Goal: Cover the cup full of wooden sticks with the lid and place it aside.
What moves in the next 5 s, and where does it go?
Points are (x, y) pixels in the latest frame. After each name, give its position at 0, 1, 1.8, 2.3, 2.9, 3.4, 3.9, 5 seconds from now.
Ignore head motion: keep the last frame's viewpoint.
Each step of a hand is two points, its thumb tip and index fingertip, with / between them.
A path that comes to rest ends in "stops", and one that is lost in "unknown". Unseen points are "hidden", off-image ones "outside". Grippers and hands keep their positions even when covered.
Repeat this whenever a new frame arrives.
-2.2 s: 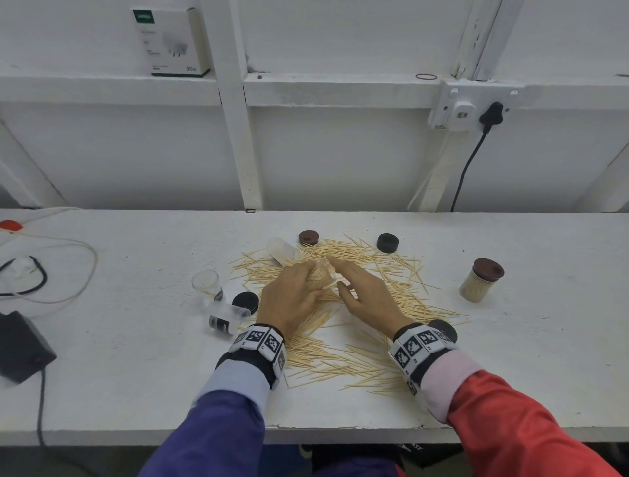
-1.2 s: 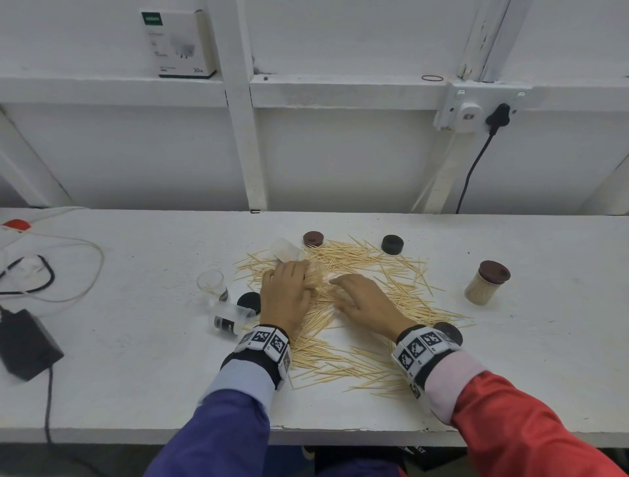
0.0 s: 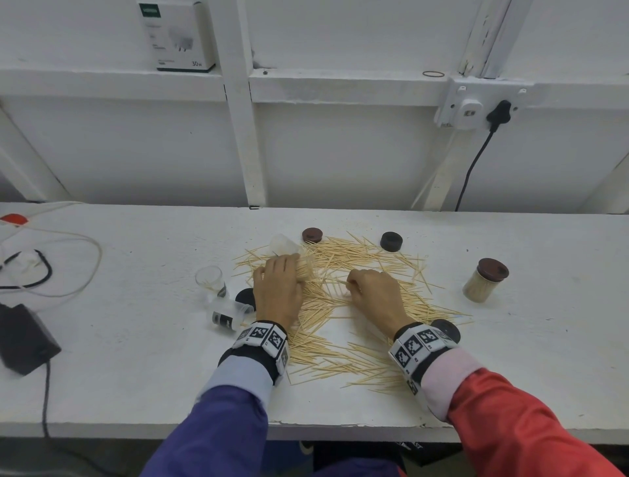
clear plastic cup of toothpicks: (302, 270) (322, 286) (327, 290) (329, 290) (327, 286) (314, 273) (314, 276) (321, 286)
small pinch of toothpicks: hidden hidden hidden hidden hidden hidden (342, 295) (333, 275)
left hand: (297, 285)/(295, 260) (324, 296)/(323, 271) (336, 300)/(328, 280) (335, 302)/(328, 286) (335, 298)/(326, 275) (318, 285)/(309, 259) (316, 286)/(308, 261) (322, 298)/(321, 271)
right hand: (352, 280)/(353, 286) (337, 282)/(336, 280) (340, 280)/(339, 280) (339, 275)/(346, 278) (350, 285)/(329, 255) (340, 302)/(342, 292) (353, 289)/(348, 290) (339, 278)/(340, 276)

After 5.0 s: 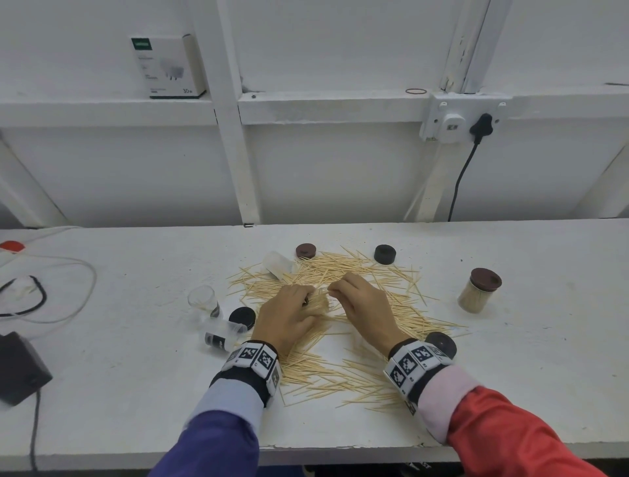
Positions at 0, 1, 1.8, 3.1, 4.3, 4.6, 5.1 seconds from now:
small pinch of toothpicks: hidden hidden hidden hidden (344, 293) (338, 289) (327, 294)
left hand: (316, 314)/(314, 287) (324, 314)/(319, 286) (317, 305)/(309, 279) (317, 306)/(309, 281) (314, 305)/(307, 280) (313, 303)/(305, 278) (319, 312)/(317, 287)
right hand: (332, 293)/(333, 292) (340, 295)/(330, 291) (365, 302)/(356, 283) (335, 318)/(342, 288) (352, 287)/(352, 293) (350, 287)/(347, 293) (333, 298)/(333, 296)

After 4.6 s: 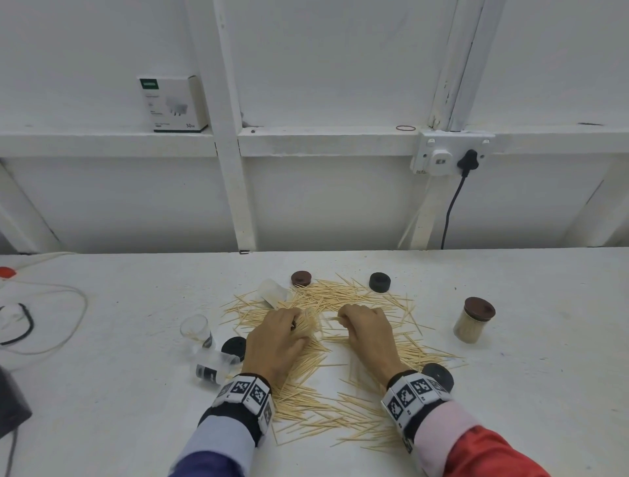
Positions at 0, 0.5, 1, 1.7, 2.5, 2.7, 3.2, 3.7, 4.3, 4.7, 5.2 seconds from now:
clear plastic cup of toothpicks: (306, 324) (312, 330) (312, 333) stops
small pinch of toothpicks: (333, 319) (322, 324) (321, 324) (322, 327) (320, 327) (321, 327) (323, 325) (327, 326) (328, 326) (327, 316) (325, 323)
left hand: (308, 333)/(300, 307) (314, 343)/(312, 316) (317, 344)/(314, 317) (319, 345)/(316, 318) (321, 344)/(313, 321) (321, 346)/(313, 322) (325, 346)/(318, 324) (322, 349)/(320, 325) (322, 351)/(319, 324) (319, 340)/(312, 320) (321, 346)/(316, 318)
right hand: (345, 316)/(342, 322) (328, 328)/(328, 326) (329, 326)/(323, 322) (333, 330)/(326, 330) (334, 343)/(319, 332) (339, 339)/(321, 331) (332, 327)/(326, 327) (330, 329)/(329, 327) (332, 325)/(332, 324) (338, 324)/(327, 311) (331, 325)/(328, 324)

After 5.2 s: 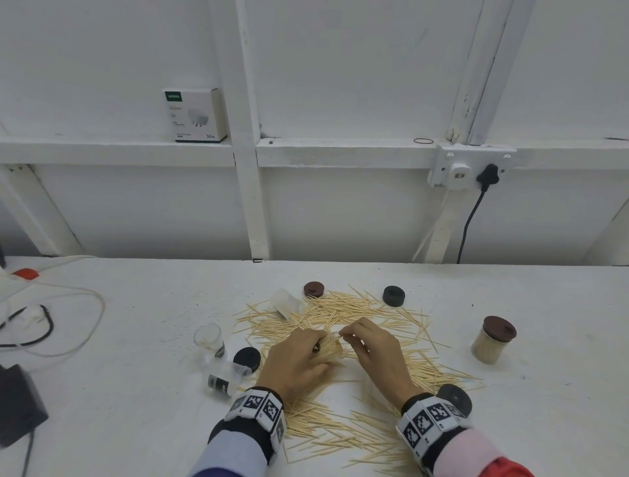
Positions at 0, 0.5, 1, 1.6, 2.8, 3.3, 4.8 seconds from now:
clear plastic cup of toothpicks: (327, 348) (322, 339) (318, 335) (318, 336) (327, 350) stops
small pinch of toothpicks: hidden hidden (347, 356) (347, 337) (337, 343) (339, 341) (336, 334)
left hand: (333, 361)/(329, 331) (325, 349)/(319, 326) (321, 346)/(314, 318) (322, 346)/(314, 320) (333, 361)/(329, 334) (334, 363)/(332, 340) (335, 357)/(329, 330)

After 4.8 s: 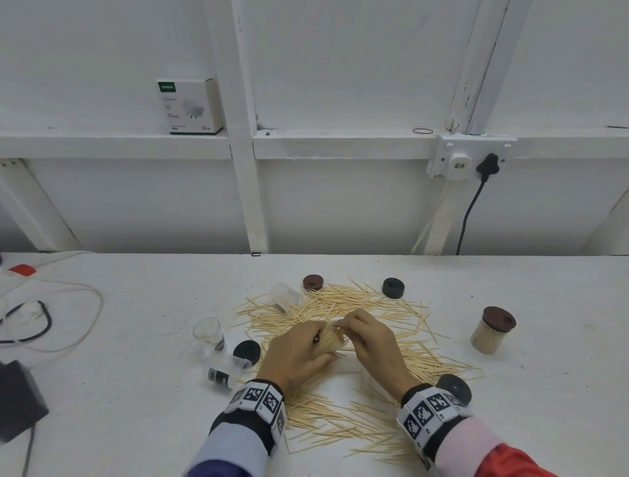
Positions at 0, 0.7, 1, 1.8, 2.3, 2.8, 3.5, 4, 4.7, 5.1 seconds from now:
clear plastic cup of toothpicks: (328, 338) (318, 328) (318, 329) (328, 341) (330, 339) (325, 334) (324, 332) (322, 331) (317, 326) (319, 326)
small pinch of toothpicks: hidden (348, 351) (346, 342) (345, 330) (343, 327) (340, 328) (339, 322) (335, 317) hidden hidden
left hand: (335, 350)/(329, 323) (322, 339)/(313, 311) (324, 339)/(314, 311) (330, 352)/(328, 324) (337, 352)/(331, 322) (332, 345)/(325, 317) (332, 345)/(323, 319) (333, 343)/(322, 316) (330, 337)/(316, 319) (331, 339)/(316, 315)
right hand: (343, 327)/(335, 325) (358, 345)/(355, 346) (355, 334)/(353, 335) (351, 321)/(348, 323) (348, 323)/(347, 325) (345, 328)/(340, 315) (352, 323)/(343, 310) (341, 331)/(331, 307) (338, 338)/(326, 312) (336, 340)/(329, 309)

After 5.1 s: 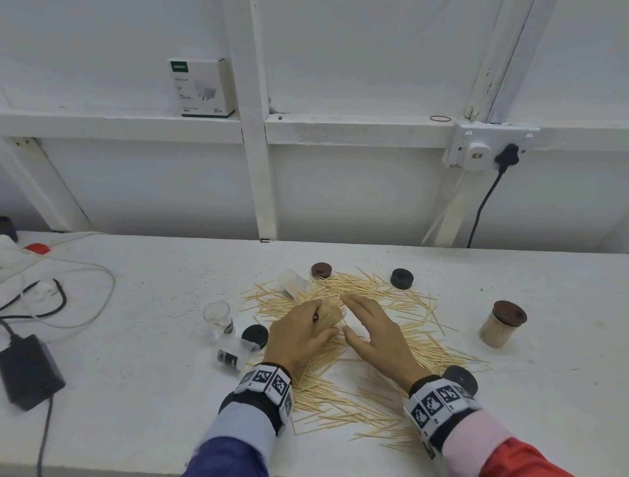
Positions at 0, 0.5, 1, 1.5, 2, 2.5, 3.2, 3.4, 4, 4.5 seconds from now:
clear plastic cup of toothpicks: (327, 314) (314, 303) (315, 308) (313, 308) (310, 310) (333, 327) (337, 326) (330, 319) (323, 310) (319, 316)
small pinch of toothpicks: hidden hidden hidden (344, 334) (351, 315) (343, 322) (348, 317) hidden hidden hidden
left hand: (339, 326)/(325, 303) (318, 317)/(307, 293) (320, 317)/(309, 290) (315, 320)/(308, 295) (308, 323)/(306, 297) (333, 340)/(335, 311) (343, 342)/(339, 315) (338, 332)/(329, 305) (330, 321)/(317, 295) (323, 325)/(315, 298)
right hand: (345, 328)/(338, 297) (345, 340)/(335, 325) (332, 362)/(328, 336) (350, 334)/(352, 337) (360, 320)/(362, 326) (346, 326)/(347, 326) (348, 320)/(351, 314) (347, 315)/(348, 295) (349, 320)/(345, 292) (355, 339)/(352, 343)

